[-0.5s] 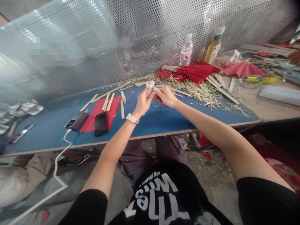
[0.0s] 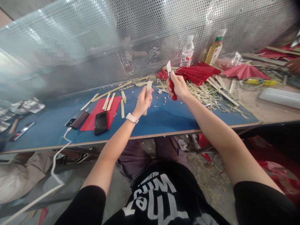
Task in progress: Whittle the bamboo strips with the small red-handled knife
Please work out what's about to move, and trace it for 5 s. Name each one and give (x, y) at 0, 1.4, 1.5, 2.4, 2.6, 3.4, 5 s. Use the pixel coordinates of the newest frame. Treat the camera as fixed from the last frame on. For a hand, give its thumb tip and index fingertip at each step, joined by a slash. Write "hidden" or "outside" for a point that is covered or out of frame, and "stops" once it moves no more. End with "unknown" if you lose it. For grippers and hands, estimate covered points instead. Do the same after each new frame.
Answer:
short flat bamboo strip: hidden (134, 53) (135, 52) (144, 87) (144, 86) (140, 85) (139, 83)
small red-handled knife: (171, 80) (142, 45) (142, 46) (148, 79) stops
right hand: (168, 67)/(166, 83) (131, 45)/(144, 57) (132, 45)/(145, 58) (140, 76)/(150, 82) (140, 77)/(150, 82) (139, 73)/(147, 80) (138, 75)/(148, 80)

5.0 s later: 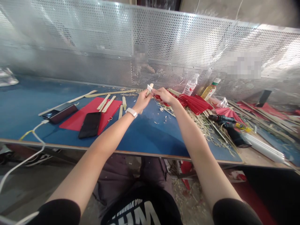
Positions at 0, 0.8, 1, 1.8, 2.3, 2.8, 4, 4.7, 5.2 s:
short flat bamboo strip: (147, 96) (147, 98) (148, 98) (151, 104) (151, 103) (150, 103) hidden (149, 102) (149, 103)
small red-handled knife: (156, 94) (159, 92) (160, 94) (159, 100) stops
left hand: (156, 90)/(152, 96) (150, 86)/(147, 91) (153, 88)/(150, 91) (161, 99)/(157, 98) (160, 99)/(156, 101) (158, 97)/(155, 99) unknown
right hand: (149, 88)/(156, 96) (153, 85)/(159, 95) (153, 88)/(160, 98) (153, 94)/(160, 102) (153, 96)/(159, 104) (152, 94)/(156, 102) (152, 88)/(155, 98) (154, 95)/(158, 104) (154, 96)/(157, 104)

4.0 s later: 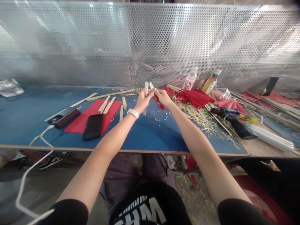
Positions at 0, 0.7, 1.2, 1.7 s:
right hand: (151, 86)/(154, 95) (153, 93)/(158, 101) stops

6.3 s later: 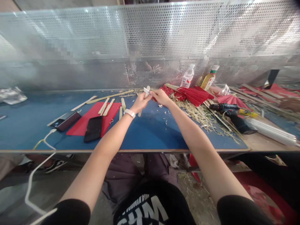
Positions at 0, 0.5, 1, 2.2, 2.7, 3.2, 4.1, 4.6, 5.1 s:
small red-handled knife: (151, 95) (160, 91) (159, 94) (156, 98) (156, 97) (155, 95) (155, 97) (156, 98) (154, 95)
left hand: (154, 93)/(148, 97) (157, 92)/(152, 98) (153, 92)/(150, 94) (160, 98)/(151, 97) unknown
right hand: (146, 91)/(153, 99) (156, 81)/(157, 92) (153, 87)/(159, 98) (153, 96)/(160, 101) (151, 95)/(160, 101) (151, 88)/(156, 98) (149, 93)/(157, 101) (151, 94)/(159, 101) (150, 91)/(156, 100)

